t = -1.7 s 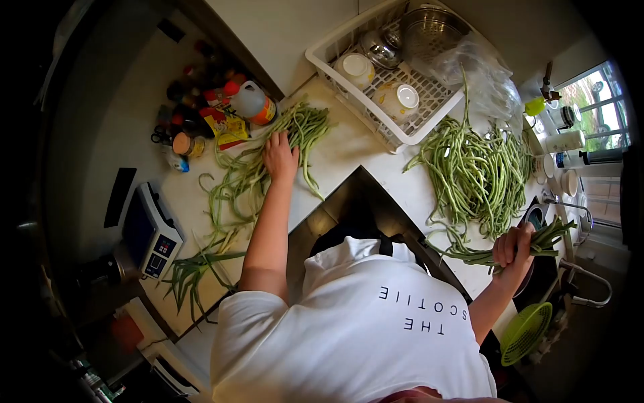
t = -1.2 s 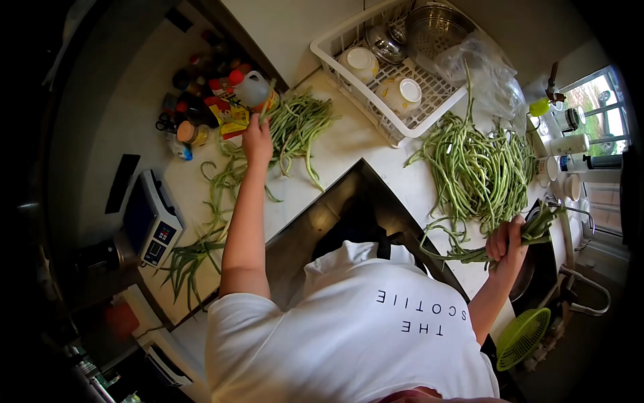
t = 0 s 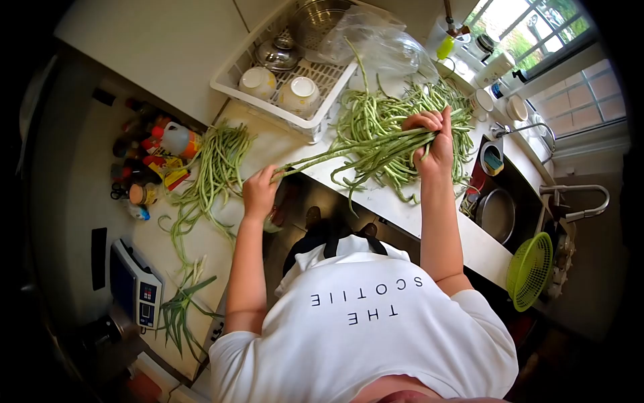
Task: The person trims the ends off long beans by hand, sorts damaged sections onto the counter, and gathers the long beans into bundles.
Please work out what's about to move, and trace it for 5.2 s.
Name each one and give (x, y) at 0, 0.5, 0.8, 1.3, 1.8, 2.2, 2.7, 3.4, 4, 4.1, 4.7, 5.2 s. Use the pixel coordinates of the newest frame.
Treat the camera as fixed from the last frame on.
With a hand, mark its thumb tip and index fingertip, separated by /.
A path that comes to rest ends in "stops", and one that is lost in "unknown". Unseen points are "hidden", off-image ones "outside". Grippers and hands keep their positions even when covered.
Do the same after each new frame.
bundle of long beans: (397, 147) (456, 166) (453, 173) (450, 176) (445, 175) (446, 177) (442, 177) (438, 183) (436, 184) (433, 182) (350, 122) (305, 132)
few long beans: hidden hidden hidden hidden hidden hidden hidden (206, 167) (184, 165) (172, 159) (254, 105) (286, 149)
left hand: (278, 174)/(277, 169) (233, 180)/(231, 178) (220, 162)/(214, 160) (219, 159)/(212, 156) (228, 154)/(219, 150) (215, 152)/(211, 153) (216, 154)/(208, 149) (219, 151)/(212, 150) (176, 143)/(184, 142) (159, 141)/(169, 138) (255, 117)/(263, 112) (292, 158)/(268, 131)
right hand: (451, 107)/(442, 124) (513, 129)/(509, 148) (509, 129)/(505, 153) (503, 132)/(498, 156) (495, 132)/(491, 154) (494, 136)/(489, 157) (489, 137)/(485, 157) (483, 141)/(479, 162) (479, 142)/(474, 161) (473, 139)/(470, 158) (319, 124)/(318, 123) (285, 119)/(286, 125)

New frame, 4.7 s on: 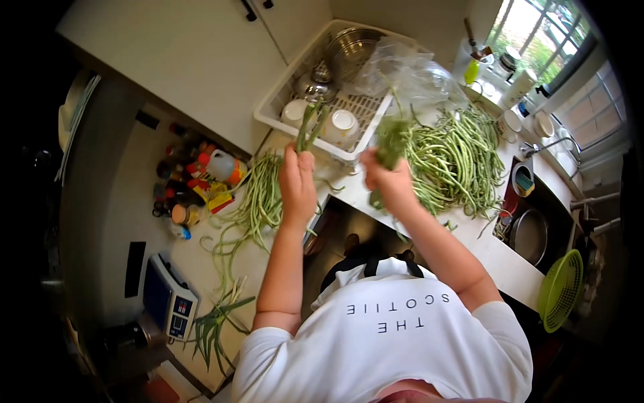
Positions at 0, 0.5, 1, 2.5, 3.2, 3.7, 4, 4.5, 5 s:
bundle of long beans: (389, 156) (348, 165) (442, 148) (460, 183) (352, 149) (348, 166) (384, 162) (519, 175) (515, 183)
few long beans: (303, 141) (331, 181) hidden hidden hidden hidden hidden hidden hidden
few long beans: hidden hidden hidden (231, 179) (303, 147) hidden hidden hidden hidden
left hand: (304, 152)/(310, 147) (336, 189)/(314, 163) (278, 208)/(272, 204) (235, 174)/(235, 176) (308, 159)/(303, 124) (335, 190)/(316, 168) (302, 207)/(301, 205) (247, 217)/(244, 214) (235, 211)/(230, 202)
right hand: (362, 159)/(361, 157) (331, 154)/(331, 159) (522, 101)/(517, 125) (521, 141)/(512, 159) (316, 158)/(321, 149) (332, 155)/(328, 160) (438, 106)/(421, 123) (594, 169)/(585, 182) (586, 172)/(578, 186)

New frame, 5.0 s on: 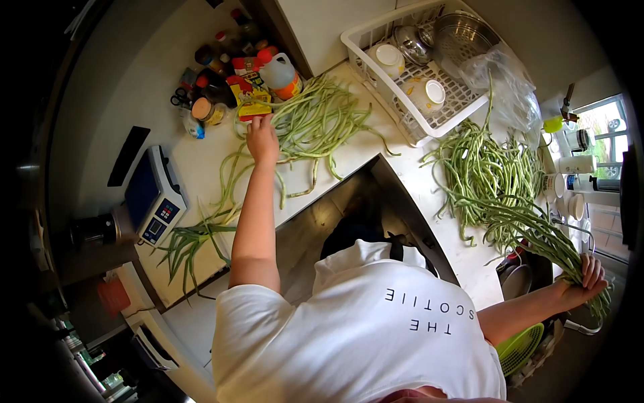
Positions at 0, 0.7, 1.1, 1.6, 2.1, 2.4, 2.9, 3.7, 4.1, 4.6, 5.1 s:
bundle of long beans: (556, 250) (549, 257) (547, 258) (542, 255) (509, 200) (514, 206) (522, 219) (509, 223) (535, 257) (529, 251) (527, 249)
few long beans: hidden hidden (292, 121) (296, 103) (434, 142) (470, 195) (479, 211) hidden hidden hidden hidden
left hand: (272, 128)/(271, 115) (285, 102)/(284, 100) (304, 115)/(300, 109) (307, 94)/(303, 93) (414, 152)/(416, 146) (440, 198)/(446, 191) (453, 221)/(451, 227) (451, 231)/(447, 233) (349, 151)/(346, 149) (314, 104)/(308, 107) (316, 110)/(308, 108)
right hand: (604, 282)/(593, 287) (597, 284)/(585, 291) (594, 283)/(584, 289) (590, 273)/(581, 278) (508, 179)/(499, 171) (513, 189)/(504, 179) (518, 204)/(512, 204) (549, 216)/(541, 205) (585, 267)/(577, 271) (582, 261)/(573, 264) (579, 256)/(570, 262)

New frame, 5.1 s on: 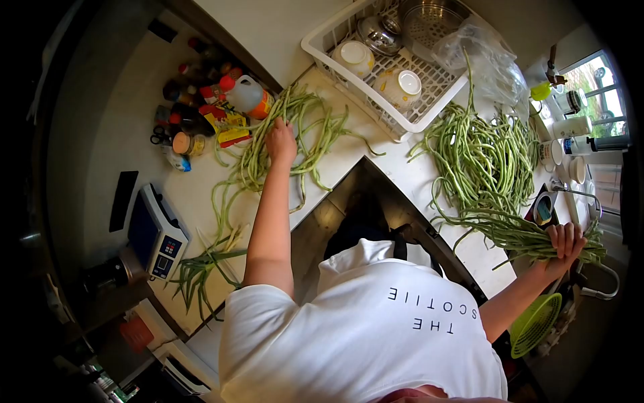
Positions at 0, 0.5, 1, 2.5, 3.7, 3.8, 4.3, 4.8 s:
bundle of long beans: (528, 237) (527, 238) (518, 232) (496, 190) (474, 202) (479, 198) (505, 204) (486, 199)
few long beans: (279, 121) (282, 123) (210, 114) hidden hidden hidden hidden hidden
left hand: (291, 123)/(284, 123) (292, 119)/(294, 124) (207, 98)/(224, 94) (334, 169)/(334, 164) (391, 135)/(398, 147) (441, 172)/(436, 173) (310, 157)/(308, 160) (295, 132)/(288, 138)
right hand: (584, 238)/(575, 245) (579, 232)/(572, 241) (570, 222)/(564, 227) (563, 184)/(563, 176) (490, 171)/(478, 158) (481, 176)/(469, 159) (556, 204)/(555, 195) (549, 201)/(550, 194)

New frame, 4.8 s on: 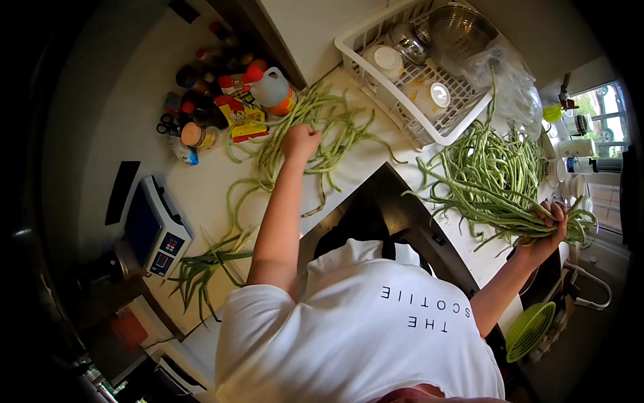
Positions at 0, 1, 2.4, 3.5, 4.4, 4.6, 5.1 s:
bundle of long beans: (508, 215) (496, 207) (442, 187) (465, 203) (464, 190) (473, 193) (500, 188)
single long bean: hidden hidden hidden (326, 128) (437, 190) hidden hidden
left hand: (318, 132)/(309, 138) (321, 147)/(312, 130) (411, 204)/(413, 190) (324, 132)/(333, 126) (425, 207)/(432, 189) (421, 219)/(429, 203) (312, 192)/(310, 190)
right hand: (562, 221)/(563, 214) (546, 206)/(547, 201) (470, 167)/(457, 153) (498, 170)/(489, 154) (475, 166)/(474, 151) (497, 165)/(495, 155) (546, 177)/(544, 161)

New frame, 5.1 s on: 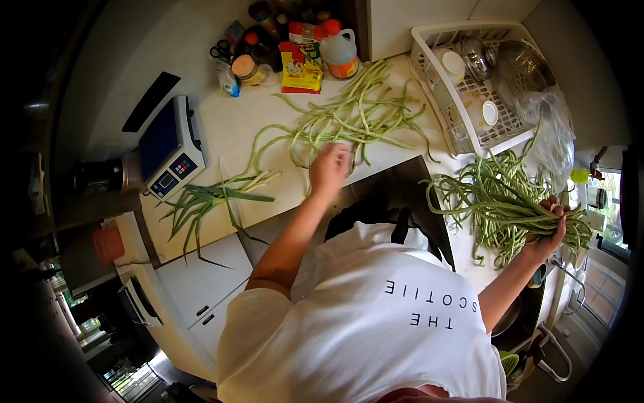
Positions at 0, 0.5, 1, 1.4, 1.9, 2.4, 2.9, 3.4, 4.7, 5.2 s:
bundle of long beans: (518, 215) (517, 223) (517, 227) (513, 223) (479, 192) (511, 186) (521, 187) (537, 192) (526, 230) (544, 263)
few pale long beans: (327, 133) (332, 127) (338, 100) (337, 57) (480, 143) (494, 190) hidden hidden hidden hidden
left hand: (347, 154)/(346, 152) (328, 138)/(331, 132) (320, 106)/(321, 100) (324, 65)/(315, 54) (443, 169)/(436, 153) (459, 210)/(459, 192) (495, 205)/(483, 178) (523, 216)/(534, 163) (470, 224)/(485, 200) (246, 205)/(220, 186)
right hand: (561, 220)/(563, 206) (557, 227)/(562, 209) (556, 232)/(561, 216) (549, 224)/(554, 206) (501, 167)/(487, 146) (524, 178)/(520, 154) (529, 182)/(527, 158) (546, 188)/(547, 162) (587, 245)/(593, 217) (593, 297)/(593, 289)

